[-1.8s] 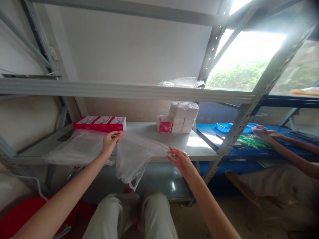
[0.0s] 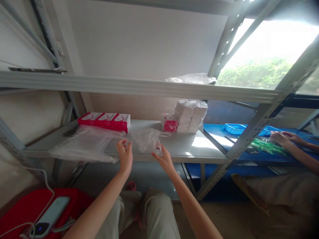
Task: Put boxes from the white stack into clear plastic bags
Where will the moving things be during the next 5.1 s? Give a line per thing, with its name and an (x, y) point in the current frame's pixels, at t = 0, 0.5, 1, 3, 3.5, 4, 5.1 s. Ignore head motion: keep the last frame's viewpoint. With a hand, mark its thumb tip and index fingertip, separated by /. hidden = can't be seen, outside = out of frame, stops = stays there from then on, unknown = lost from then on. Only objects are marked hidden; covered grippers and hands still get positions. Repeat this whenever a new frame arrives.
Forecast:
clear plastic bag: (146, 140) (149, 140) (148, 142) (153, 160) (136, 152) (96, 148) (84, 147)
left hand: (129, 141)/(126, 140) (143, 145)/(142, 150) (140, 148)/(137, 151) unknown
right hand: (151, 153)/(154, 144) (154, 149)/(151, 149) (158, 149)/(154, 148) (137, 136)/(138, 138) (125, 118)/(127, 120) unknown

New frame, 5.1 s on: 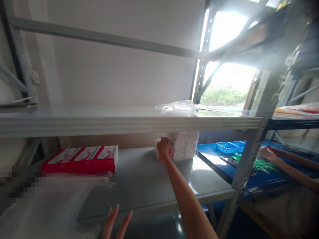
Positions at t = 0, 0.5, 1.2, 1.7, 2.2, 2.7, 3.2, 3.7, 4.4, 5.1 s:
clear plastic bag: (163, 150) (163, 150) (146, 190) (156, 189) (142, 195) (147, 197) (147, 195) (151, 197) (145, 203) (145, 196)
pink and white box: (165, 153) (164, 152) (147, 196) (152, 195) (146, 193) (147, 192) (146, 191) (148, 192) (144, 186) (134, 152)
right hand: (160, 143)/(161, 139) (164, 141)/(164, 140) (154, 181)/(147, 184) (183, 175)/(176, 168) (155, 216)/(158, 213) (168, 196)/(164, 196) (158, 177)/(153, 168) (172, 207)/(165, 187) (145, 205)/(141, 176) (140, 157)/(140, 146)

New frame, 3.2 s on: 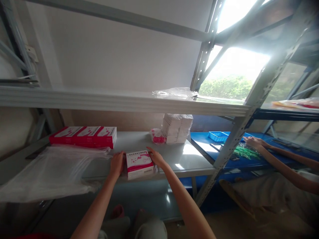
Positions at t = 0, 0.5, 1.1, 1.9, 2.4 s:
pink and white box: (140, 164) (139, 163) (136, 159) (129, 130) (126, 140)
left hand: (124, 155)/(125, 154) (128, 175)/(129, 165) (136, 178)/(126, 163) (129, 138)/(122, 127) (121, 143)/(119, 140)
right hand: (150, 154)/(146, 147) (158, 174)/(154, 160) (136, 171)/(135, 151) (133, 134)/(135, 126) (127, 145)/(128, 136)

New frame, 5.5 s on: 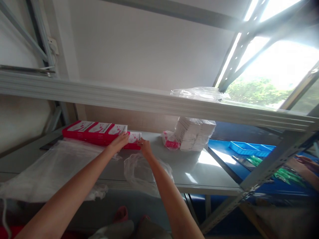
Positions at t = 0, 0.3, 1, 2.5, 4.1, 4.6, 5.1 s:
clear plastic bag: (147, 174) (147, 174) (152, 174) (148, 191) (143, 185) (144, 189) (143, 199)
right hand: (139, 143)/(136, 142) (140, 145)/(137, 140) (143, 162)/(141, 161) (197, 165)/(190, 163) (184, 202)/(182, 198) (185, 216)/(181, 205) (124, 168)/(125, 168)

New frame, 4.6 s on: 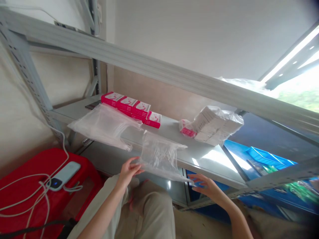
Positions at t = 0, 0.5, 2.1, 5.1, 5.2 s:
clear plastic bag: (160, 156) (160, 162) outside (147, 116) (147, 116)
clear plastic bag: (187, 128) (187, 128) (187, 128) (171, 147) (173, 148)
pink and white box: (188, 131) (188, 131) (188, 131) (173, 153) (173, 153)
right hand: (193, 182)/(190, 175) (149, 135)/(149, 137) unknown

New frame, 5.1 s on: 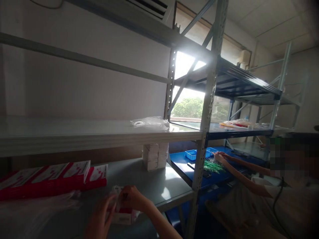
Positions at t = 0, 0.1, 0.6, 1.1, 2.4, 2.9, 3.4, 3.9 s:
clear plastic bag: (122, 204) (124, 206) (121, 205) (121, 203) (117, 214) (120, 210) (121, 204) (120, 206)
pink and white box: (125, 212) (125, 213) (120, 208) (121, 207) (118, 209) (119, 206) (120, 200) (120, 201)
right hand: (124, 202)/(118, 200) (123, 202)/(117, 199) (131, 194)/(128, 196) (133, 193)/(131, 188) (141, 216)/(138, 216) (140, 191)/(137, 194) (134, 183)/(133, 185) (133, 181)/(129, 188)

